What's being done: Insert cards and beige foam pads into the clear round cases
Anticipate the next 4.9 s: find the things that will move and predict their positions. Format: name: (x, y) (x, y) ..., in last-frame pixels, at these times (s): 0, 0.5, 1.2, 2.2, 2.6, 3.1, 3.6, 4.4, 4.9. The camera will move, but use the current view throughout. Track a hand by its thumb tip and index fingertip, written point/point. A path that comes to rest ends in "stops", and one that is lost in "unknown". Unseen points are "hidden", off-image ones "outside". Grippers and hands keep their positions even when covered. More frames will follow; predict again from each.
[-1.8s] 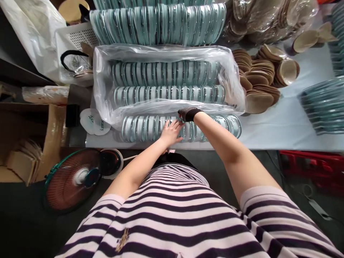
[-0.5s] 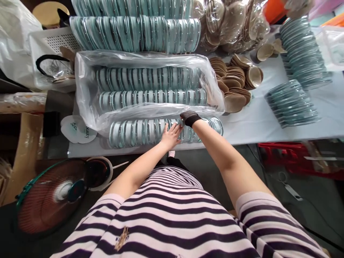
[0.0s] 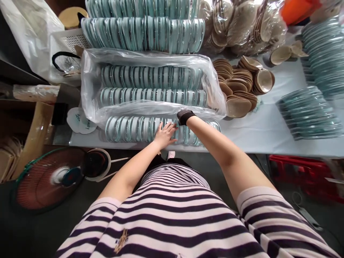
left hand: (177, 139)/(178, 128) (176, 138)/(177, 127) (176, 138)/(177, 127) (186, 138)/(188, 126) (186, 138)/(188, 125) (198, 139)/(201, 126) (197, 139)/(199, 126) (196, 137)/(199, 124) (195, 136)/(198, 123)
right hand: (180, 124)/(179, 118) (178, 119)/(178, 120) (182, 147)/(178, 147) (190, 129)/(189, 129) (193, 142)/(190, 141) (199, 123)/(198, 119) (200, 124)/(199, 120) (199, 154)/(196, 154) unknown

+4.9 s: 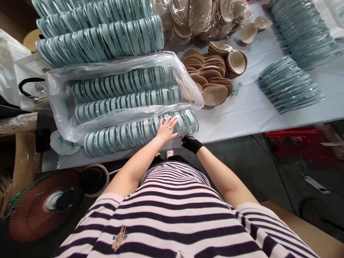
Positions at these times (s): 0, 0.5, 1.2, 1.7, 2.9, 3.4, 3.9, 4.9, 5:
stack of white printed cards: (63, 143) (63, 143) (63, 143) (63, 143) (68, 138) (70, 139) (69, 143) (132, 145) (159, 151)
left hand: (177, 133)/(178, 120) (176, 134)/(178, 121) (187, 131)/(185, 118) unknown

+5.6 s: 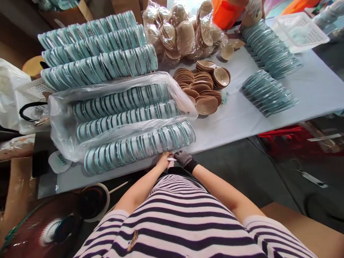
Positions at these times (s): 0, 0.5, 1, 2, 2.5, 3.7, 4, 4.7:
stack of white printed cards: (171, 159) (165, 151) (154, 154) (156, 162) (162, 149) (185, 118) (184, 117) (187, 118)
left hand: (173, 159)/(174, 155) (158, 154)/(164, 152) (148, 159)/(149, 161) (150, 165)/(160, 161) (157, 154)/(160, 156) (182, 120)/(183, 115) (181, 120)/(182, 116) (184, 121)/(186, 118)
right hand: (176, 158)/(174, 157) (172, 144)/(167, 141) (167, 154)/(167, 152) (167, 162)/(164, 154) (172, 148)/(178, 135) (200, 145)/(199, 147) (195, 140)/(196, 140) (187, 139)/(186, 141)

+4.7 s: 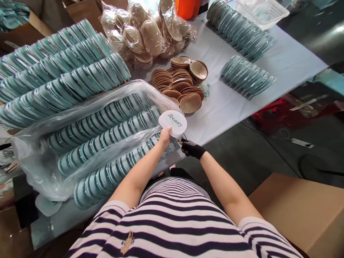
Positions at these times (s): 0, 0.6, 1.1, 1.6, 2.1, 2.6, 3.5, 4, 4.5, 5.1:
stack of white printed cards: (173, 123) (165, 130) (160, 128) (159, 128) (162, 127) (154, 137) (148, 133) stops
white printed card: hidden (172, 129) (181, 155) (172, 144) hidden hidden hidden hidden hidden hidden
white printed card: hidden hidden hidden hidden hidden (165, 134) (163, 150) (163, 148) hidden hidden
left hand: (171, 126)/(172, 122) (168, 136)/(169, 135) (159, 130)/(159, 125) (159, 131)/(158, 126) (162, 131)/(162, 127) (156, 141)/(157, 139) (148, 135)/(148, 132) (148, 136)/(148, 131) (144, 137)/(144, 132) (147, 136)/(146, 133)
right hand: (178, 144)/(178, 145) (177, 137)/(176, 131) (188, 162)/(186, 157) (175, 147)/(176, 147) (177, 140)/(176, 139) (173, 141)/(172, 137) (164, 155)/(168, 152) (166, 150)/(167, 149) (164, 152)/(165, 152) (162, 152)/(163, 154)

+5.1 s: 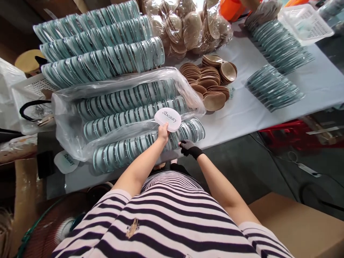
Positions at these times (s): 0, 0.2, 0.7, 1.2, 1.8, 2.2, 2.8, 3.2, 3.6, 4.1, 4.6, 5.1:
stack of white printed cards: (168, 120) (168, 122) (153, 127) (157, 121) (156, 122) (157, 122) (158, 121) (158, 121) (157, 127) (148, 119) (148, 123) (150, 123)
white printed card: hidden hidden (189, 127) (169, 143) (169, 141) hidden hidden hidden hidden hidden hidden hidden
white printed card: hidden hidden hidden hidden hidden hidden hidden hidden hidden (175, 146) (160, 144) hidden
left hand: (168, 122)/(168, 119) (168, 126)/(168, 124) (153, 130)/(154, 127) (157, 124)/(158, 121) (156, 125)/(156, 121) (156, 125)/(157, 120) (158, 124)/(159, 121) (159, 124)/(159, 121) (155, 130)/(157, 128) (148, 123)/(149, 120) (149, 126)/(149, 124) (149, 127)/(150, 125)
right hand: (179, 141)/(178, 143) (184, 127)/(185, 121) (191, 137)/(194, 133) (172, 149)/(174, 148) (172, 146)/(171, 147) (171, 144)/(170, 145) (168, 145)/(168, 144) (166, 146)/(165, 147) (169, 133)/(173, 124) (177, 152)/(181, 150) (161, 150)/(165, 150) (157, 152)/(156, 151)

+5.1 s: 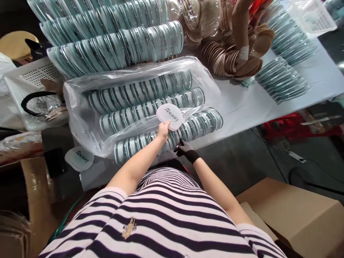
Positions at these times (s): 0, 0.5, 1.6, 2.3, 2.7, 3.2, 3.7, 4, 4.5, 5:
stack of white printed cards: (170, 117) (167, 122) (157, 119) (159, 119) (156, 129) (148, 121) (148, 122) (146, 121) (149, 123) (141, 126)
white printed card: hidden (175, 121) (172, 141) hidden hidden hidden hidden hidden hidden hidden
white printed card: hidden hidden hidden hidden (166, 127) (165, 153) (162, 142) hidden hidden hidden
left hand: (170, 120)/(170, 118) (171, 125)/(170, 124) (158, 122)/(157, 120) (161, 123)/(161, 121) (160, 130)/(161, 129) (149, 123)/(149, 121) (149, 124)/(148, 121) (146, 123)/(145, 120) (150, 125)/(150, 123) (143, 128)/(143, 127)
right hand: (177, 146)/(175, 145) (180, 127)/(183, 118) (173, 145)/(174, 145) (176, 128)/(177, 121) (172, 132)/(172, 129) (168, 160)/(167, 154) (164, 147)/(165, 146) (164, 149)/(163, 148) (165, 131)/(166, 126) (167, 137)/(169, 134)

